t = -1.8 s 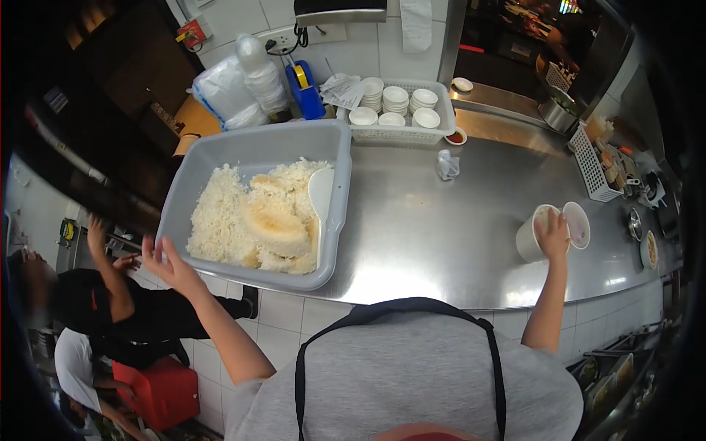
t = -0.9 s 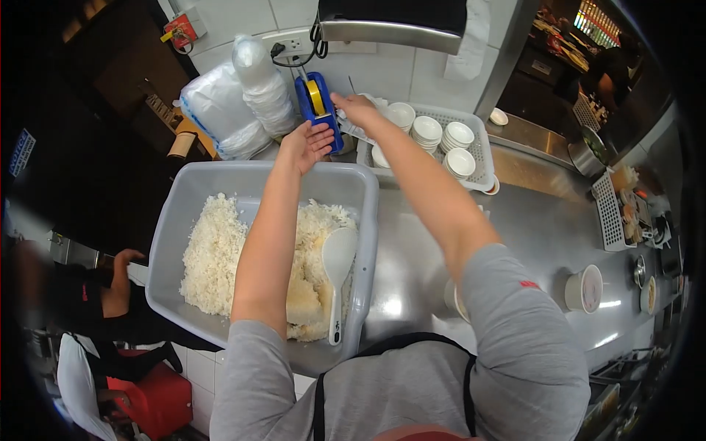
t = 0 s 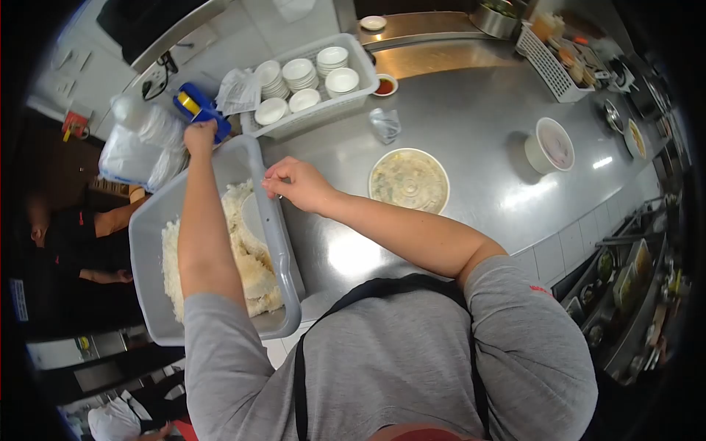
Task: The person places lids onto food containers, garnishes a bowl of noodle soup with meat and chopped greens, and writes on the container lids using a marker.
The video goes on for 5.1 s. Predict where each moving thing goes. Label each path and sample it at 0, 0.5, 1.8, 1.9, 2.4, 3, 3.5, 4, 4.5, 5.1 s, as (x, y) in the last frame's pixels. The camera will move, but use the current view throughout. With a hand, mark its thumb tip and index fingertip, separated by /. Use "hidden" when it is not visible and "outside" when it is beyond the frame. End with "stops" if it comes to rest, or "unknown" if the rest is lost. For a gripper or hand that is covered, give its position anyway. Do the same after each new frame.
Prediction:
lidded white tub of pinkish food: (549, 146) (549, 146) (549, 146) (549, 146) (549, 146) (549, 146) (549, 146) (543, 151) (521, 203) (531, 203)
left hand: (214, 118)/(210, 125) (369, 128)/(369, 128) (187, 121)/(205, 120) (183, 117)/(207, 115) (200, 110)/(209, 116) (217, 70)/(221, 68) (560, 87)/(557, 84) (540, 131)/(536, 135) (521, 166)/(517, 156) (515, 169)/(513, 178)
right hand: (266, 181)/(272, 189) (453, 247)/(451, 250) (185, 118)/(190, 97) (191, 149)/(188, 124) (209, 179)/(205, 154) (322, 156)/(311, 131) (558, 193)/(557, 181) (551, 180)/(549, 178) (562, 166)/(561, 160) (541, 177)/(534, 175)

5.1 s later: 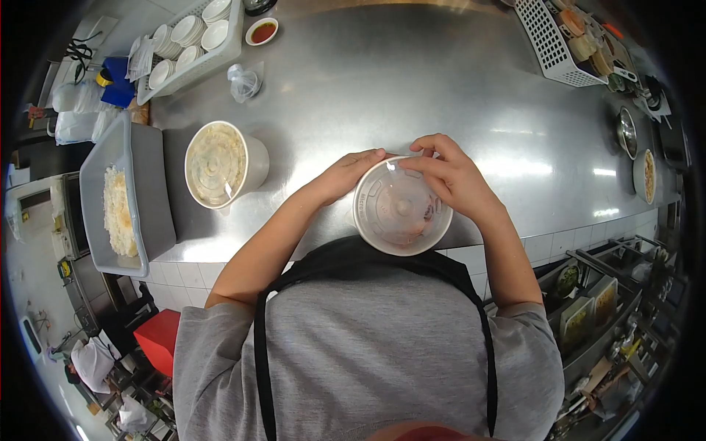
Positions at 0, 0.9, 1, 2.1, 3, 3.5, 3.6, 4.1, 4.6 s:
lidded white tub of pinkish food: (403, 206) (373, 179) (355, 166) hidden hidden hidden hidden hidden hidden
left hand: (383, 149)/(396, 161) (360, 140)/(373, 132) (346, 126)/(361, 121) (264, 404)/(272, 403) (257, 409)/(260, 407) (229, 412)/(232, 411) (230, 398)/(235, 397) (209, 411)/(213, 409) (212, 409)/(216, 408)
right hand: (427, 172)/(407, 167) (500, 189)/(499, 185) (497, 219)/(497, 215) (205, 344)/(206, 345) (192, 386)/(191, 383) (183, 400)/(183, 398) (181, 396)/(180, 395) (178, 398)/(178, 395) (171, 391)/(169, 387)

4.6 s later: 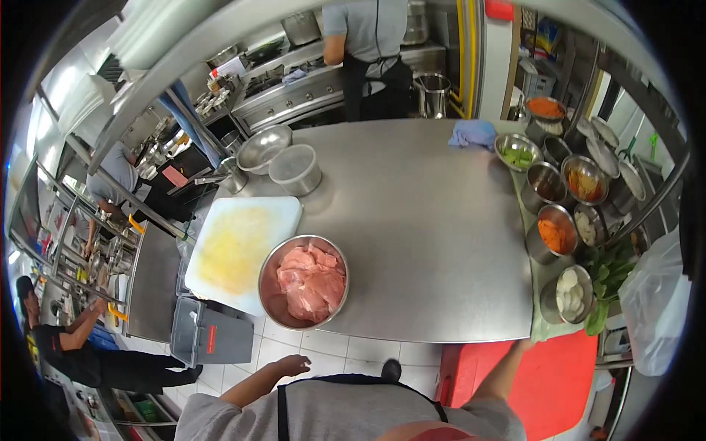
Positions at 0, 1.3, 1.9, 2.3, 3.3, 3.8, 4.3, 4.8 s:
white round plate: hidden (187, 375) (170, 357) (159, 390) outside (125, 439) (110, 411) (104, 414)
white paper napkin: hidden (71, 127) (59, 111) (120, 368) outside (127, 440) (111, 412) (106, 415)
left hand: (309, 372)/(308, 365) (166, 394)/(172, 389) (153, 375)/(159, 372) (148, 404)/(154, 401) outside outside (105, 418)/(108, 417) (101, 418)/(104, 419)
right hand: (529, 329)/(535, 330) (68, 144)/(63, 140) unknown

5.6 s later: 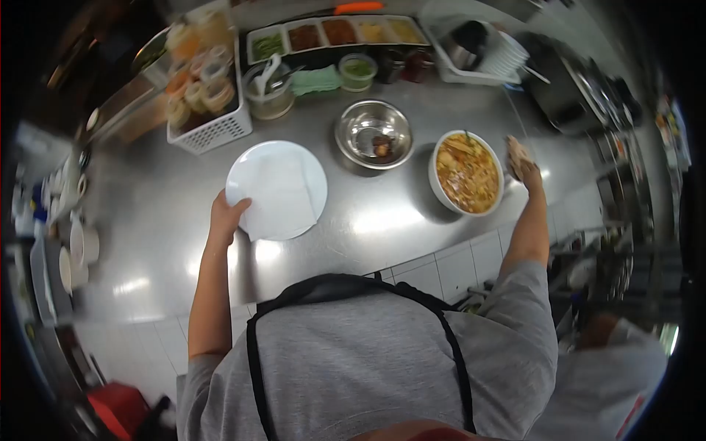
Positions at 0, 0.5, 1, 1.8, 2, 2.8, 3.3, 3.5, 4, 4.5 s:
white round plate: (277, 190) (301, 196) (301, 193) (301, 193) (301, 193) (301, 193) (287, 208) (280, 215) (263, 234) (261, 238)
white paper napkin: (274, 195) (298, 202) (295, 196) stops
beige wiping cloth: (517, 155) (432, 124) (230, 173) (237, 175) stops
white bowl of noodle soup: (467, 173) (467, 173) (467, 173) (465, 174) (463, 175) (337, 192) (303, 192) stops
small steel mixing bowl: (374, 135) (374, 135) (374, 135) (374, 135) (374, 135) (374, 135) (374, 135) (374, 135) (346, 116) (273, 166)
browned meat pieces: (382, 146) (382, 146) (382, 146) (382, 146) (382, 146) (382, 146) (382, 146) (382, 146) (341, 142) (283, 177)
left hand: (247, 201)/(241, 189) (269, 207)/(249, 189) (263, 209)/(242, 197) (438, 141)/(433, 153) (446, 135)/(449, 151) (260, 151)/(298, 167) (222, 170)/(257, 179) (214, 188)/(224, 182) (266, 237)/(261, 220) (265, 239)/(259, 221)
right hand: (520, 165)/(521, 161) (469, 153)/(475, 119) (235, 199)/(228, 185) (526, 180)/(498, 168) (517, 185)/(488, 173) (427, 192)/(384, 176) (374, 172)/(370, 159) (410, 134)/(420, 130) (392, 102)/(394, 87) (323, 141)/(303, 125)

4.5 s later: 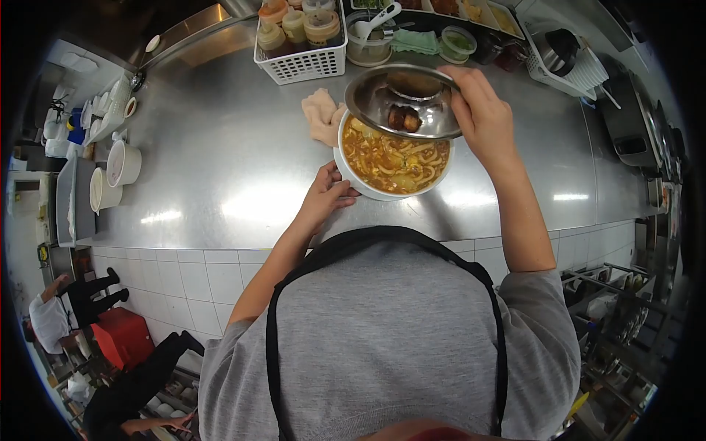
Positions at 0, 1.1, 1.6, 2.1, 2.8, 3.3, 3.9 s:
white round plate: (347, 179) (346, 163) (346, 163) (346, 163) (346, 163) hidden hidden
beige wiping cloth: (322, 116) (324, 108) (422, 77) (384, 83) (455, 128) (465, 155) (465, 155)
small steel mixing bowl: (406, 101) (515, 95) stops
browned meat pieces: (404, 118) (400, 139) stops
left hand: (347, 182)/(341, 163) (309, 101)/(308, 101) (345, 71)/(349, 64) (361, 95)/(366, 94) (363, 95)/(366, 95) (345, 101)/(345, 96) (337, 146)/(334, 139)
right hand: (456, 93)/(445, 72) (452, 66)/(455, 47) (426, 71)/(426, 60) (400, 82)/(386, 74) (464, 121)/(448, 119) (459, 49)/(452, 42) (364, 5)/(357, 3)

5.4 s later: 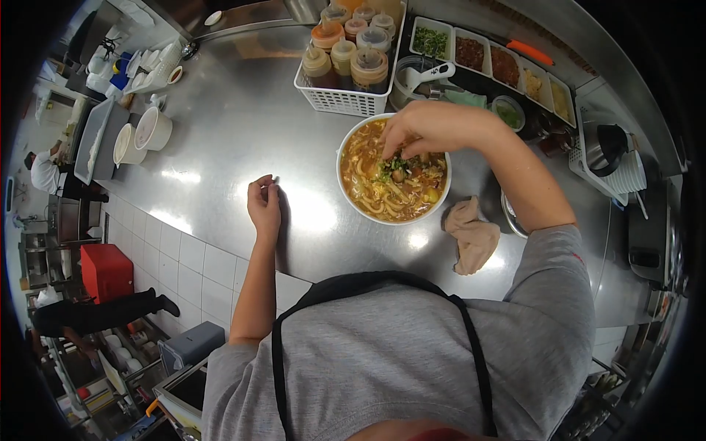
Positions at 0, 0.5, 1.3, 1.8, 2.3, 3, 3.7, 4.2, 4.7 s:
white round plate: hidden hidden hidden (352, 209) (345, 220) (294, 178) (257, 96) (253, 88) (253, 88)
beige wiping cloth: (471, 234) (471, 234) (471, 234) (471, 234) (471, 234) (468, 176) (436, 234) (371, 253) (270, 246)
white bowl of noodle soup: (394, 169) (394, 169) (394, 169) (394, 168) (379, 171) (260, 153) (248, 70) (245, 61) (245, 61)
browned meat pieces: (397, 173) (397, 173) (397, 173) (398, 170) (383, 173) (257, 149) (246, 63) (244, 52) (244, 52)
pinch of chopped green onions: (394, 164) (396, 164) (396, 164) (397, 164) (378, 168) (250, 150) (241, 63) (238, 53) (238, 53)
left hand: (274, 186)/(271, 179) (273, 185)/(272, 180) (330, 199)/(329, 191) (359, 200)/(358, 191) (342, 202)/(344, 199) (245, 189)/(245, 183) (237, 104)/(239, 103) (271, 192)/(284, 172) (233, 266)/(237, 266)
right hand: (409, 155)/(397, 151) (444, 37)/(437, 30) (479, 35)/(481, 34) (424, 141)/(415, 132) (422, 184)/(403, 158) (492, 158)/(489, 153) (434, 246)/(429, 235) (360, 275)/(362, 255) (265, 245)/(258, 232)

